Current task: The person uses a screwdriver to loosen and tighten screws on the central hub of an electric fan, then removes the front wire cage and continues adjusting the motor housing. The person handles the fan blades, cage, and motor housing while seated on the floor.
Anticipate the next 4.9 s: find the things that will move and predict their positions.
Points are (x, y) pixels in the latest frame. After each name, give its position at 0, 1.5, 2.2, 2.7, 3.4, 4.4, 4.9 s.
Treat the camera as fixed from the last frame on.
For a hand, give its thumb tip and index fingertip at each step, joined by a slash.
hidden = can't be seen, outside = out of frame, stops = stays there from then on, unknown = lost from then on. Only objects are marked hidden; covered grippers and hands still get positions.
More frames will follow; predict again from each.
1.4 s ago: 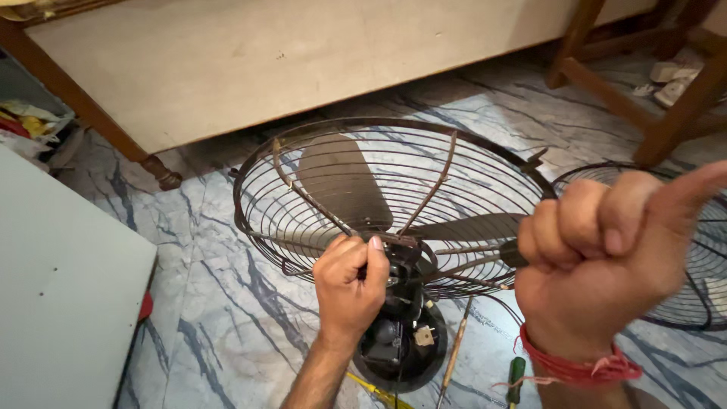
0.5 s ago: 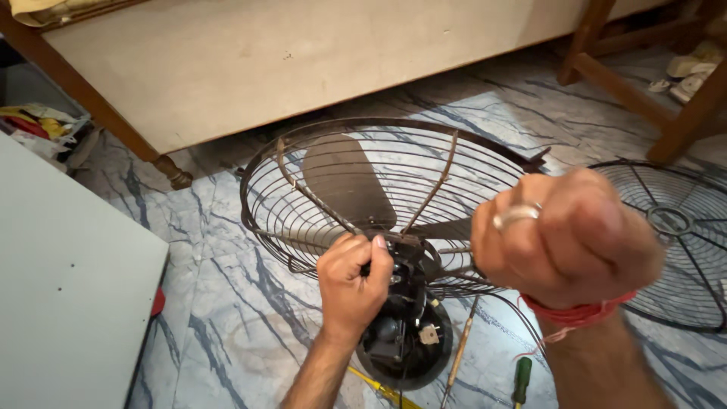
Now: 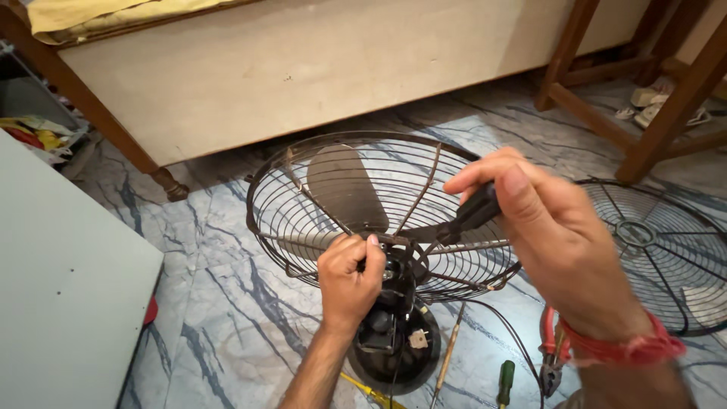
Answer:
black-handled screwdriver: (450, 232) (501, 255) (501, 250) (501, 244) (607, 296) (450, 370) (450, 370)
green-handled screwdriver with yellow shaft: (503, 398) (503, 398) (503, 398) (503, 398) (503, 398) (501, 394) (482, 295)
right hand: (508, 169)/(454, 192) (509, 219)/(525, 172) (511, 227)/(510, 178) (517, 217)/(515, 188) (660, 254)/(661, 240) (499, 364)/(518, 359) (501, 273)/(517, 253)

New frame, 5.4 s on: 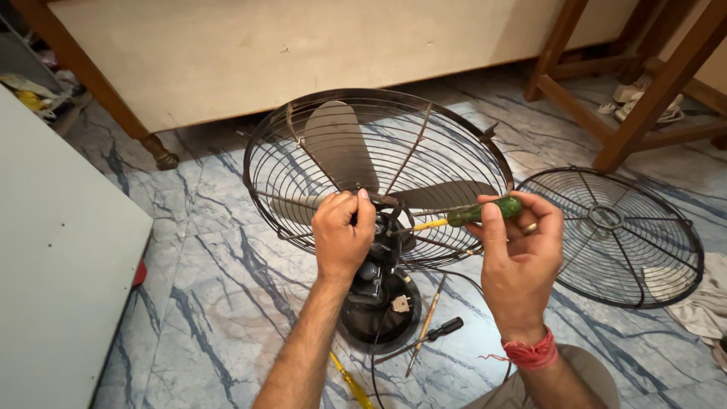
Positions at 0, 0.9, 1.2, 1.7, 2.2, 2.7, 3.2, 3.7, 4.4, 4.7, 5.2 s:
green-handled screwdriver with yellow shaft: (453, 219) (447, 222) (447, 212) (446, 217) (435, 229) (435, 232) (433, 230) (447, 229) (463, 247) (465, 245) (456, 243)
right hand: (490, 212)/(511, 195) (483, 223)/(503, 201) (486, 207)/(492, 184) (448, 211)/(457, 240) (436, 222)/(441, 245) (430, 237)/(440, 252) (452, 244)/(469, 232) (431, 248)/(422, 218) (477, 244)/(471, 253) (464, 230)/(482, 263) (455, 230)/(459, 258)

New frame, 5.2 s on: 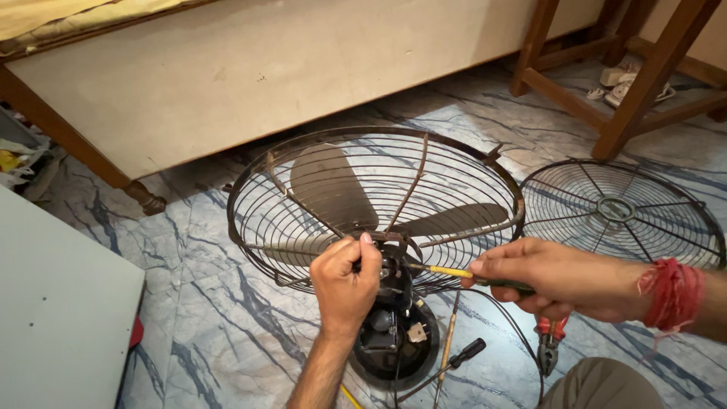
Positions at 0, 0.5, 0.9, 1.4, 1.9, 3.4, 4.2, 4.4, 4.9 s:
green-handled screwdriver with yellow shaft: (474, 275) (473, 276) (473, 277) (474, 277) (471, 278) (449, 267) (442, 261) (444, 262) (477, 273)
right hand: (471, 262)/(479, 292) (471, 269)/(475, 290) (471, 269)/(471, 292) (473, 266)/(471, 290) (470, 271)/(474, 295) (463, 266)/(471, 279) (449, 274)/(461, 287) (459, 274)/(456, 275) (482, 283)/(467, 269)

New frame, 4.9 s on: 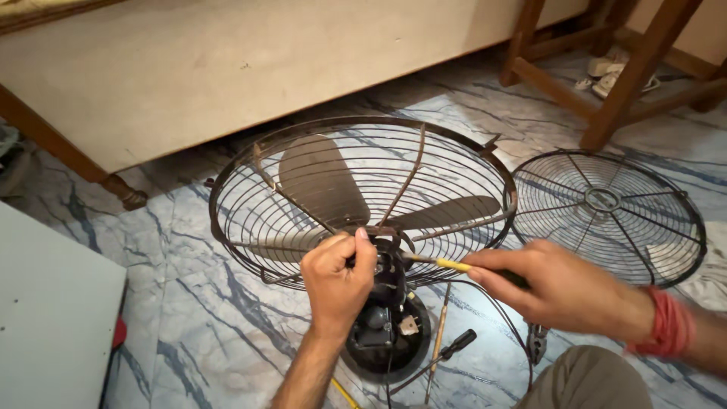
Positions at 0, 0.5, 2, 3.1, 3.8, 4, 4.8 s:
black-handled screwdriver: (443, 354) (443, 354) (443, 354) (451, 361) (539, 231) (521, 234) (501, 235)
green-handled screwdriver with yellow shaft: (473, 269) (488, 294) (480, 305) outside stops
right hand: (476, 279)/(462, 265) (478, 302)/(477, 306) (458, 310)/(467, 297) (468, 355)/(456, 346) (577, 215)/(578, 203) (560, 219)/(562, 206) (531, 221)/(536, 212)

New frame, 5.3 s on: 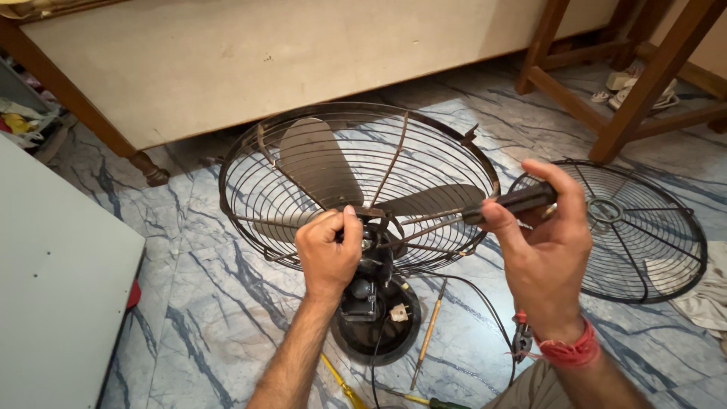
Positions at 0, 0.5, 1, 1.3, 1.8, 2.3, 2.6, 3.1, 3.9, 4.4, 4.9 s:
black-handled screwdriver: (470, 216) (469, 217) (472, 223) (467, 228) (449, 234) (453, 232) (454, 230) (460, 236) (413, 223) (414, 214) (448, 205)
left hand: (350, 208)/(347, 233) (351, 209)/(349, 232) (355, 208)/(347, 232) (357, 212)/(347, 238) (358, 213)/(349, 239) (359, 210)/(348, 236) (358, 212)/(353, 236) (359, 215)/(352, 237) (357, 216)/(347, 241) (380, 218)/(375, 208) (414, 235)/(415, 226)
right hand: (492, 201)/(525, 163) (486, 203)/(491, 210) (471, 208)/(469, 221) (463, 222)/(460, 230) (448, 230)/(449, 240) (476, 241)/(454, 240) (503, 246)/(450, 222) (516, 243)/(452, 225) (467, 217)/(446, 195) (455, 203)/(448, 184) (458, 220)/(444, 187)

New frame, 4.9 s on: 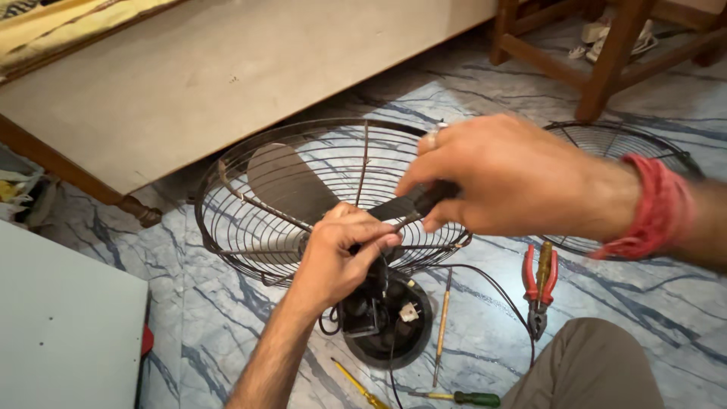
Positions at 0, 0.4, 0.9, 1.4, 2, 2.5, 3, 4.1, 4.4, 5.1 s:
black-handled screwdriver: (418, 210) (459, 237) (464, 237) (468, 247) (466, 250) (463, 251) (455, 239) (440, 234) (441, 228) (421, 234)
left hand: (395, 241)/(396, 232) (355, 240)/(351, 252) (341, 234)/(342, 252) (339, 235)/(344, 252) (339, 234)/(343, 252) (337, 233)/(340, 252) (340, 227)/(335, 254) stops
right hand: (432, 224)/(412, 191) (449, 237)/(449, 241) (461, 233)/(465, 240) (466, 234)/(473, 252) (464, 233)/(491, 256) (464, 237)/(476, 258) (457, 234)/(461, 242) (458, 239)/(449, 237) (491, 236)/(437, 226) (475, 238)/(413, 226)

